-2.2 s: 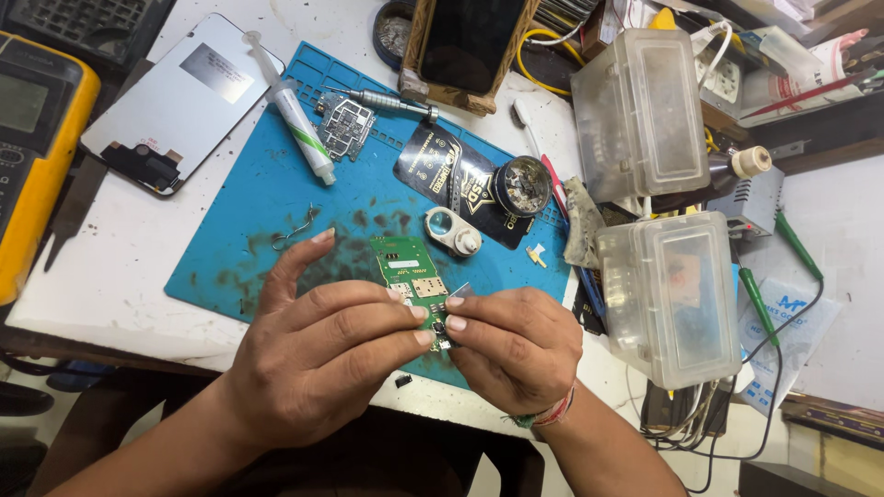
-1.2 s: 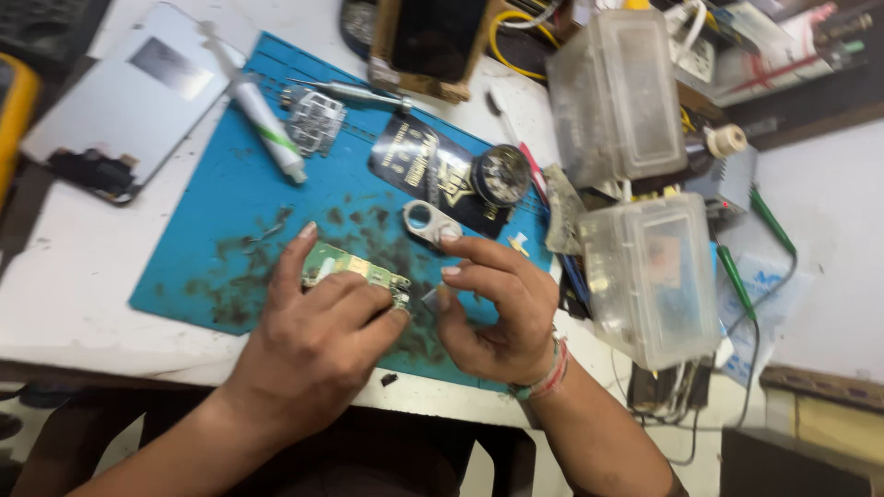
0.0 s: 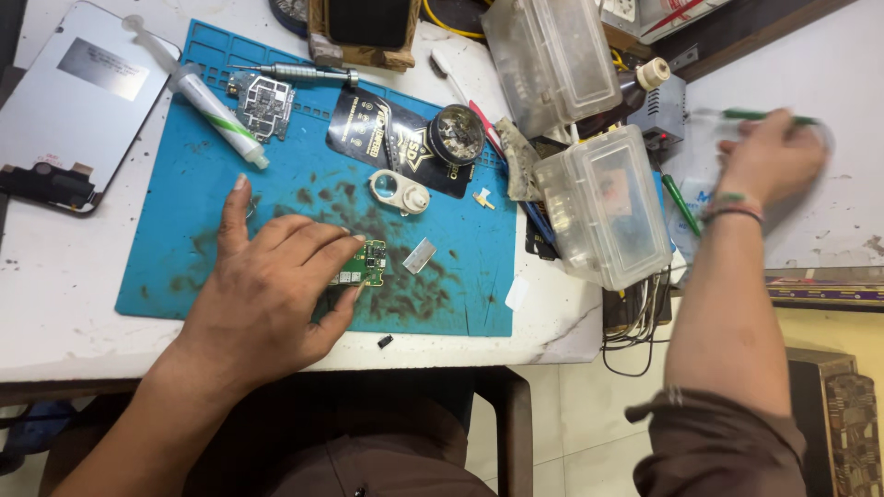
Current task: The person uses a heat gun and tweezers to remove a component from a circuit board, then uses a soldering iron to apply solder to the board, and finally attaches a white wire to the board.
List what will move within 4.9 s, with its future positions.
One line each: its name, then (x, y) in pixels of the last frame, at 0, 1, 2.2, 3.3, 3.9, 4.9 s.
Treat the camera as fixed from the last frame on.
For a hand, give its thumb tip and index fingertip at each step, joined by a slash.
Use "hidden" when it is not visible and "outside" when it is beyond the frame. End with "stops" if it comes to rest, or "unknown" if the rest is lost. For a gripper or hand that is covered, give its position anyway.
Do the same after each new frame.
green-handled soldering iron: (753, 116) (436, 338) (428, 341) (431, 334) stops
left hand: (354, 295)/(355, 244) (345, 294)/(347, 272) (349, 294)/(342, 277) stops
right hand: (788, 115)/(769, 122) (424, 331)/(434, 322) (412, 332)/(426, 328) (417, 324)/(430, 320) stops

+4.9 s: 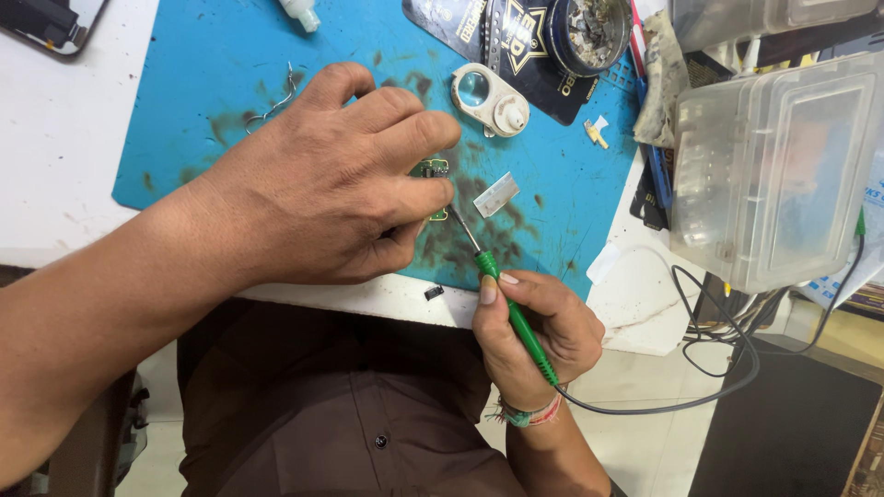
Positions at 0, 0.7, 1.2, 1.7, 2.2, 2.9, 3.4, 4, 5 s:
left hand: (417, 215)/(408, 197) (417, 219)/(414, 196) (418, 221)/(425, 192) stops

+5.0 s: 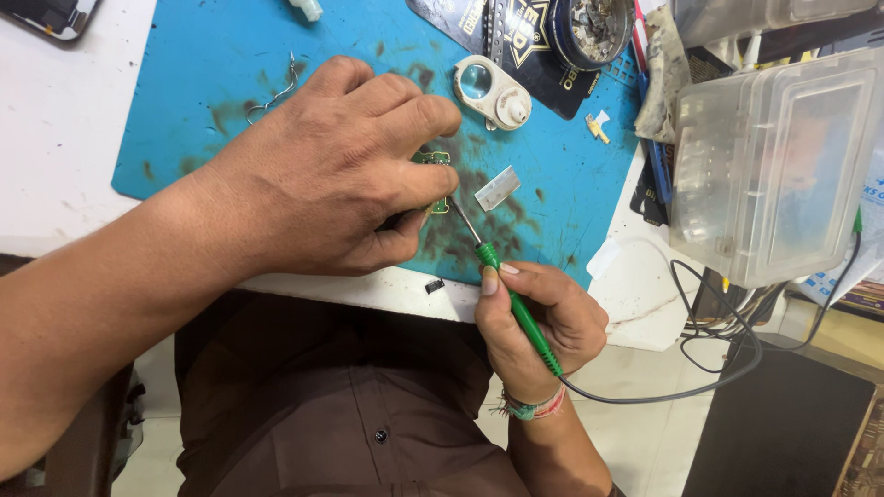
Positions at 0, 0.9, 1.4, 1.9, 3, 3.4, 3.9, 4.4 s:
green circuit board: (388, 179) (395, 185) (387, 151) (378, 141) stops
green-handled soldering iron: (506, 287) (564, 264) (534, 305) (517, 286) stops
left hand: (418, 213)/(425, 187) (369, 226)/(413, 164) (368, 226)/(405, 196) (417, 264)/(411, 224) (414, 253)/(409, 223) stops
right hand: (493, 273)/(510, 271) (562, 270)/(570, 250) (520, 288)/(529, 277) (498, 275)/(508, 263) stops

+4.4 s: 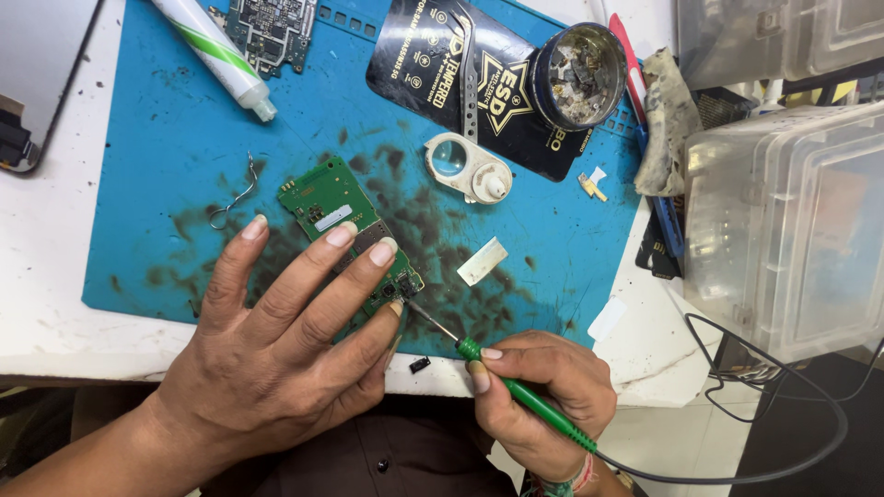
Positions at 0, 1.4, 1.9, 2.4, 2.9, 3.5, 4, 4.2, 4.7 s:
green circuit board: (351, 229) (354, 242) (402, 273) (386, 257) (384, 252) (385, 249) (380, 247) stops
green-handled soldering iron: (503, 376) (539, 365) (557, 387) (542, 388) (460, 395) (464, 381) (452, 374) (443, 378) (432, 376)
left hand: (392, 351)/(385, 317) (389, 365)/(374, 302) (378, 350)/(404, 214) (372, 348)/(338, 272) (349, 386)/(305, 336) (349, 375)/(318, 323) (343, 368)/(319, 322) stops
right hand: (481, 365)/(492, 354) (521, 361)/(532, 334) (553, 386)/(560, 358) (527, 372)/(537, 363) (440, 379)/(446, 364) (440, 360)/(445, 351) (425, 352)/(433, 343) (411, 357)/(423, 343) (396, 361)/(410, 343)

